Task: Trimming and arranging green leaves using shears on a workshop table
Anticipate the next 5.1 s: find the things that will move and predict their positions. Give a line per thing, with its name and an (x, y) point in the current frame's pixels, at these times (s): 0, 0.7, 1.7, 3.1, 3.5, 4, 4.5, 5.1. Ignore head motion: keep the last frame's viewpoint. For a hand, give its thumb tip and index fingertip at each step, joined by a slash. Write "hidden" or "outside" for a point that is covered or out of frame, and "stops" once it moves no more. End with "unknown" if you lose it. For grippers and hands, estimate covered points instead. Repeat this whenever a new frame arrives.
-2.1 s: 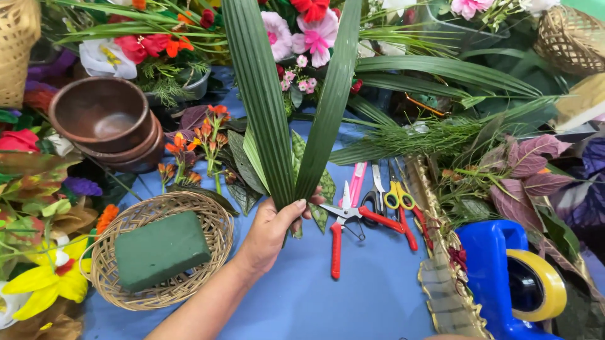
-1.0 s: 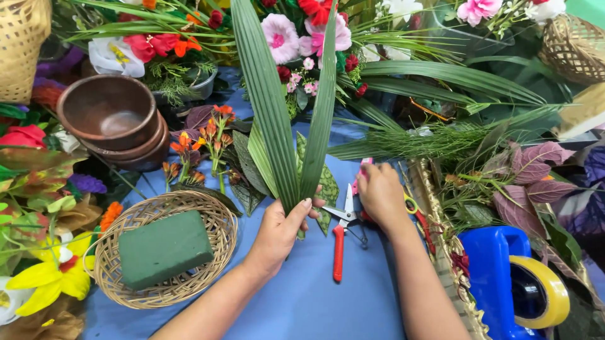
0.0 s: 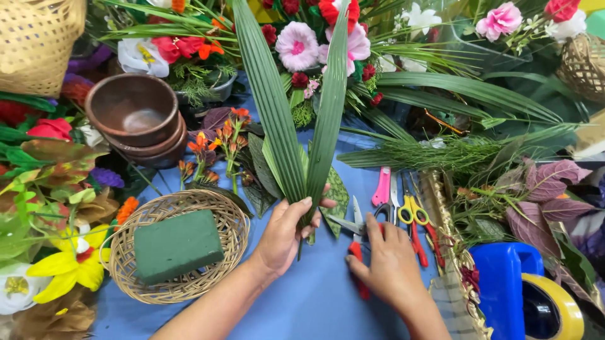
red-handled shears: (361, 236) (353, 205) (362, 204) (371, 202) (379, 193) (361, 209) stops
two-bladed palm leaf: (295, 175) (300, 173) (318, 173) (331, 183) (348, 168) (320, 178) (318, 184) (324, 188)
left hand: (310, 201)/(328, 188) (319, 205)/(332, 209) (326, 215)/(334, 214) (328, 225)/(333, 231) (329, 216)/(337, 184) (307, 200)/(304, 180) (313, 206)/(309, 200) (317, 213)/(314, 204)
right hand: (349, 258)/(369, 215) (341, 211)/(332, 197) (349, 206)/(344, 212) (359, 198)/(355, 218) (369, 191)/(359, 199) (347, 208)/(342, 207) (346, 209)/(342, 210) (344, 210)/(336, 203)

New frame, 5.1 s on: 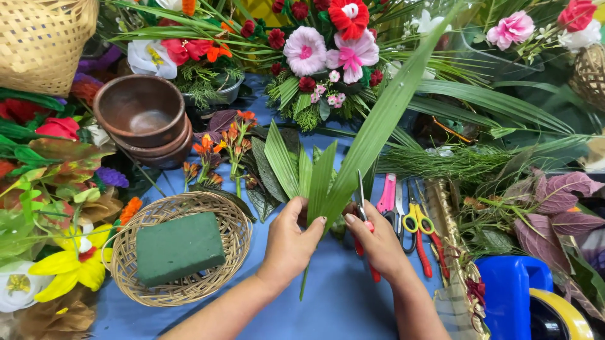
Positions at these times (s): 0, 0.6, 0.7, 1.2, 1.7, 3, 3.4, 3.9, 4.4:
red-handled shears: (363, 217) (366, 215) (367, 216) (370, 213) (376, 212) (390, 201) (401, 196) (386, 206) (375, 213)
two-bladed palm leaf: (329, 194) (330, 194) (334, 194) (341, 197) (343, 205) (268, 185) stops
light green palm leaf piece: hidden hidden hidden hidden hidden (360, 165) (367, 160) (350, 151) (355, 182)
left hand: (321, 219)/(318, 209) (326, 218)/(323, 210) (327, 220)/(324, 212) (327, 224)/(331, 216) (329, 231)/(335, 224) (342, 224)/(354, 200) (337, 183)/(345, 163) (342, 184)/(342, 171) (337, 206)/(346, 197)
right hand: (349, 216)/(341, 209) (352, 209)/(349, 220) (353, 205)/(351, 219) (356, 206)/(354, 223) (360, 211)/(358, 227) (382, 196)/(375, 185) (394, 189)/(381, 186) (370, 204)/(367, 193) (361, 213)/(351, 207)

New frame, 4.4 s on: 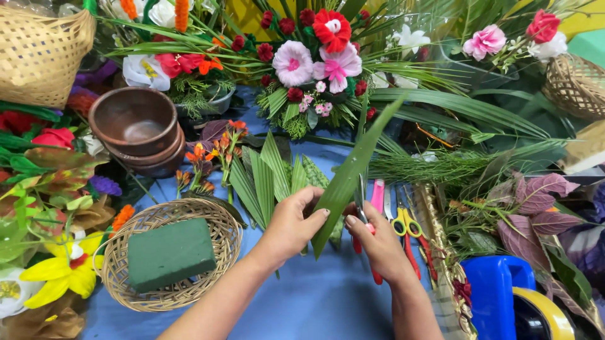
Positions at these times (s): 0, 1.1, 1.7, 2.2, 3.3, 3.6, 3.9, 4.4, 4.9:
red-handled shears: (363, 217) (360, 218) (365, 217) (368, 220) (373, 221) (385, 211) (374, 212) (368, 213) (369, 222)
dark green palm leaf piece: (361, 127) (361, 127) (361, 127) (361, 127) (361, 127) (361, 127) (361, 127) (359, 167) (333, 175)
light green palm leaf piece: (343, 187) (343, 196) (348, 200) (346, 213) (344, 221) (327, 208) (298, 182) (312, 186) (312, 184)
left hand: (326, 211)/(335, 202) (328, 209)/(343, 204) (337, 213)/(349, 202) (336, 223)/(350, 219) (333, 221)/(346, 234) (318, 205)/(331, 174) (290, 199)/(296, 167) (325, 219)/(327, 197) (330, 196)/(343, 192)
right hand: (349, 218)/(340, 211) (346, 215)/(339, 220) (351, 215)/(344, 221) (356, 222)/(347, 209) (358, 216)/(357, 223) (372, 206)/(368, 205) (360, 211)/(360, 201) (354, 217)/(357, 199) (357, 233)/(342, 213)

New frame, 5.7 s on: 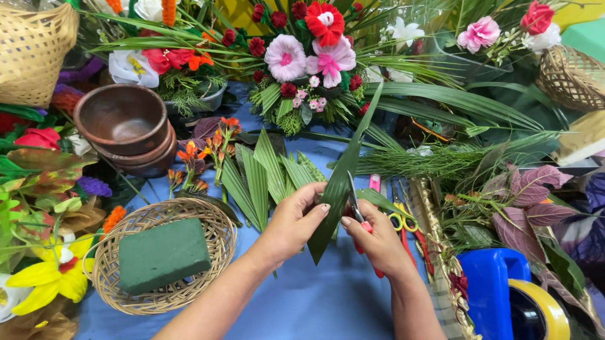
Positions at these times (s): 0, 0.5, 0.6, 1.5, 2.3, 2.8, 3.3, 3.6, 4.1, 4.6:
red-handled shears: (359, 217) (356, 215) (359, 215) (364, 214) (318, 248) (326, 244) stops
dark green palm leaf piece: (336, 194) (334, 202) (337, 203) (349, 217) (280, 159) hidden hidden hidden hidden hidden
thin dark green leaf tip: hidden hidden hidden (342, 188) (342, 188) (342, 188) (336, 182) (339, 171) hidden hidden
left hand: (329, 206)/(340, 187) (320, 209)/(331, 174) (323, 215)/(336, 180) (320, 217)/(337, 184) (296, 204)/(301, 177) (307, 213)/(306, 188) (301, 199)/(299, 171) (296, 189)/(297, 163) (274, 181)/(268, 141) (276, 184)/(272, 145)
right hand: (343, 217)/(338, 213) (341, 217)/(336, 221) (342, 215)/(336, 217) (348, 211)/(345, 220) (299, 250)/(326, 235) (371, 204)/(376, 190) (344, 196)/(346, 183) (349, 186)/(350, 180) outside outside

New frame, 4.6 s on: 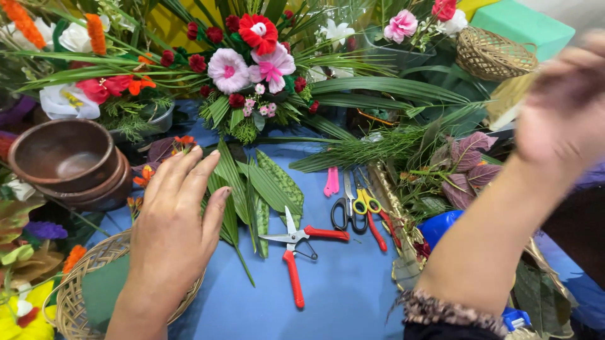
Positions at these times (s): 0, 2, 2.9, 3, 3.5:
bunch of long palm leaves: (389, 93) (461, 31) (240, 153) (235, 153) (229, 153)
broad forked palm leaf: (320, 161) (320, 161) (337, 136) (337, 133) (328, 130)
left hand: (225, 191)/(213, 154) (304, 249)/(309, 214) (240, 188)/(236, 146) (230, 186)/(226, 144) (214, 190)/(209, 140)
right hand: (559, 40)/(560, 35) (529, 41)/(517, 60) (353, 163)/(355, 154) (353, 163)/(361, 150) (327, 150)/(337, 145)

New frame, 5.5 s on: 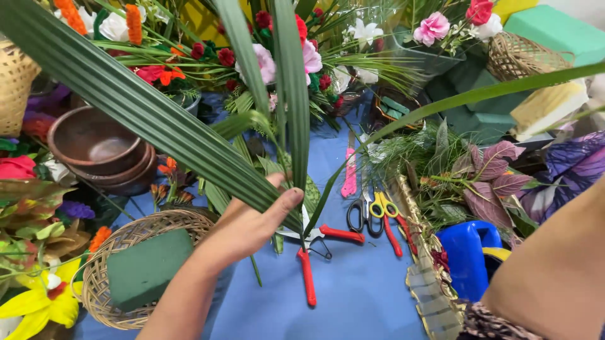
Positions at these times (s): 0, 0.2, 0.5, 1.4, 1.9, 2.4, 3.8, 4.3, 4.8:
bunch of long palm leaves: (279, 151) (284, 158) (283, 158) (302, 169) (398, 148) (529, 120) (473, 157) (441, 128) (450, 121)
broad forked palm leaf: hidden (554, 125) (342, 125) (269, 145) (259, 161) (228, 156) (220, 161) stops
left hand: (300, 192)/(294, 177) (301, 192)/(297, 201) (284, 179)/(311, 189) (291, 199)/(306, 185) (262, 188)/(267, 136) (228, 172)/(232, 123) (219, 168)/(222, 122) stops

